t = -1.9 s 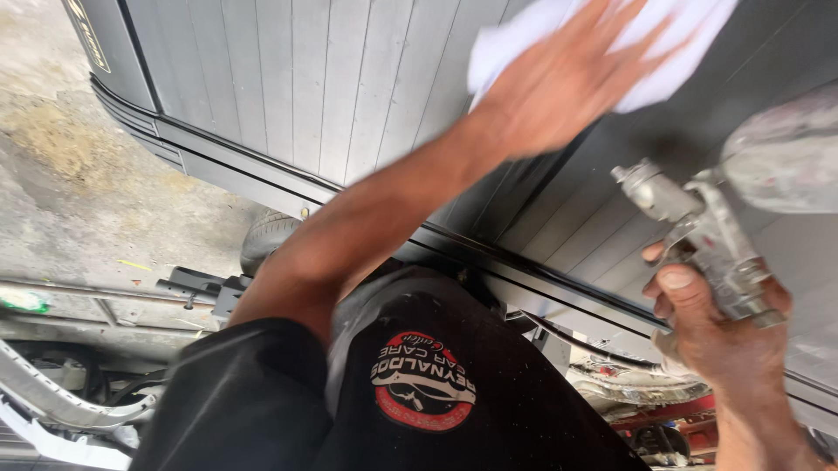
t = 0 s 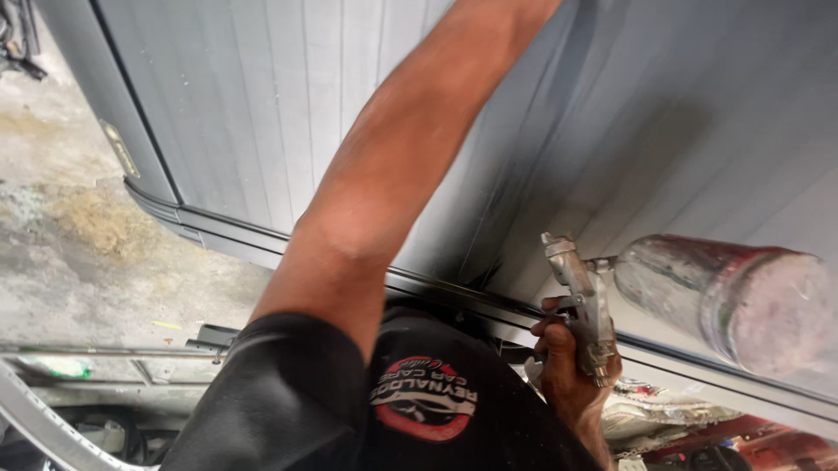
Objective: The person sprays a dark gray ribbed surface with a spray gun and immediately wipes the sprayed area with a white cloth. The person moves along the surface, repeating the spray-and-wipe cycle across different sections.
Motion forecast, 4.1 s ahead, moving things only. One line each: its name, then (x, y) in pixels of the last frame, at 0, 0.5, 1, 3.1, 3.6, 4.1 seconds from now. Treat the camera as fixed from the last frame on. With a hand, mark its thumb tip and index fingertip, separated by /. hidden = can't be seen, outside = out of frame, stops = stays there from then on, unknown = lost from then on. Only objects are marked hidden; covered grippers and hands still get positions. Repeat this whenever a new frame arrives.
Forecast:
white cloth: hidden (484, 244) outside outside (478, 281) (455, 284)
metal spray gun with paint cup: (602, 294) (596, 276) (611, 239) outside (666, 212) (568, 284)
right hand: (554, 325)/(557, 311) (552, 306)/(554, 292) (557, 276)/(562, 259) outside (623, 248)/(624, 220) (542, 324)/(548, 317)

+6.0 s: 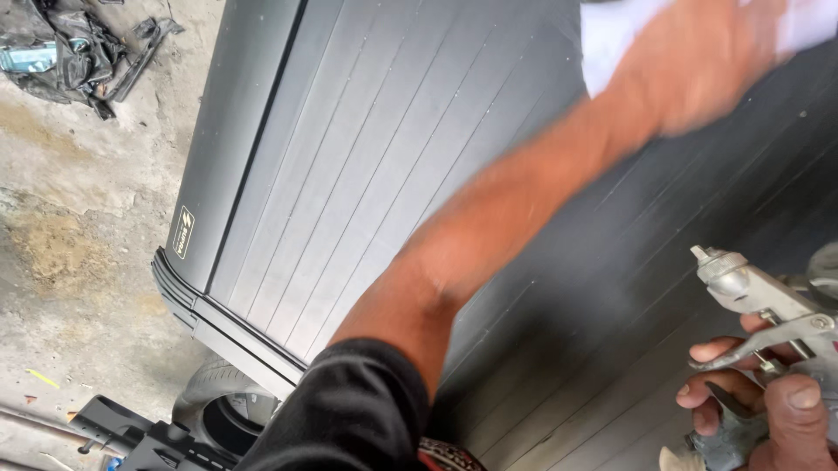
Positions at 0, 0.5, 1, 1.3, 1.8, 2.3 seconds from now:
white cloth: (628, 33) (415, 401) (416, 403) (407, 400) (372, 48) (265, 253)
metal spray gun with paint cup: (788, 317) (823, 164) (651, 306) (552, 363) (565, 261) (515, 16)
left hand: (747, 86)/(805, 11) (427, 427)/(457, 409) (422, 433)/(449, 412) (414, 427)/(440, 403) (413, 66)/(395, 20) (300, 264)/(273, 225)
right hand: (769, 346)/(737, 312) outside/(802, 192) (622, 337)/(617, 327) (536, 403)/(534, 403) (546, 301)/(540, 280) (522, 27)/(520, 32)

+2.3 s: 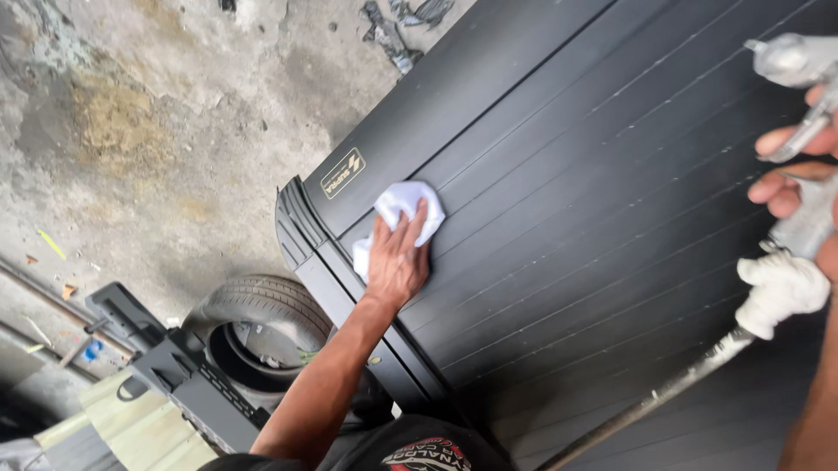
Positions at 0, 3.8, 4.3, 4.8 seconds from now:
white cloth: (403, 217) hidden hidden (468, 272)
metal spray gun with paint cup: (809, 98) outside outside outside
right hand: (827, 116)/(789, 110) outside outside outside

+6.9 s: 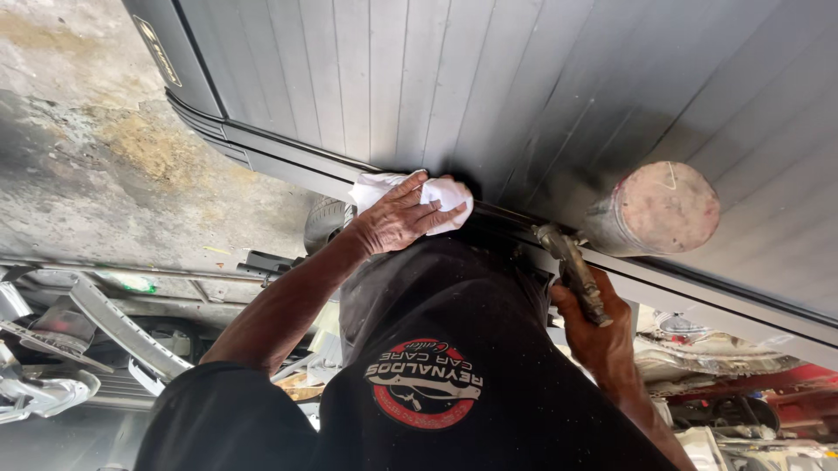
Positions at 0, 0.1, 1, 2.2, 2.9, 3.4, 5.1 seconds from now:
white cloth: (422, 196) (423, 198) (625, 43) (571, 173) outside outside (725, 249)
metal spray gun with paint cup: (585, 255) (580, 253) (662, 259) (714, 254) (758, 271) outside outside
left hand: (423, 212)/(462, 207) (428, 214)/(467, 207) (621, 70)/(665, 25) (581, 196)/(620, 171) (772, 71)/outside outside (705, 244)/(749, 260)
right hand: (557, 291)/(567, 279) (549, 288)/(562, 274) (606, 292)/(607, 274) (651, 280)/(642, 261) (720, 297)/(700, 265) outside/(828, 364) outside/(822, 368)

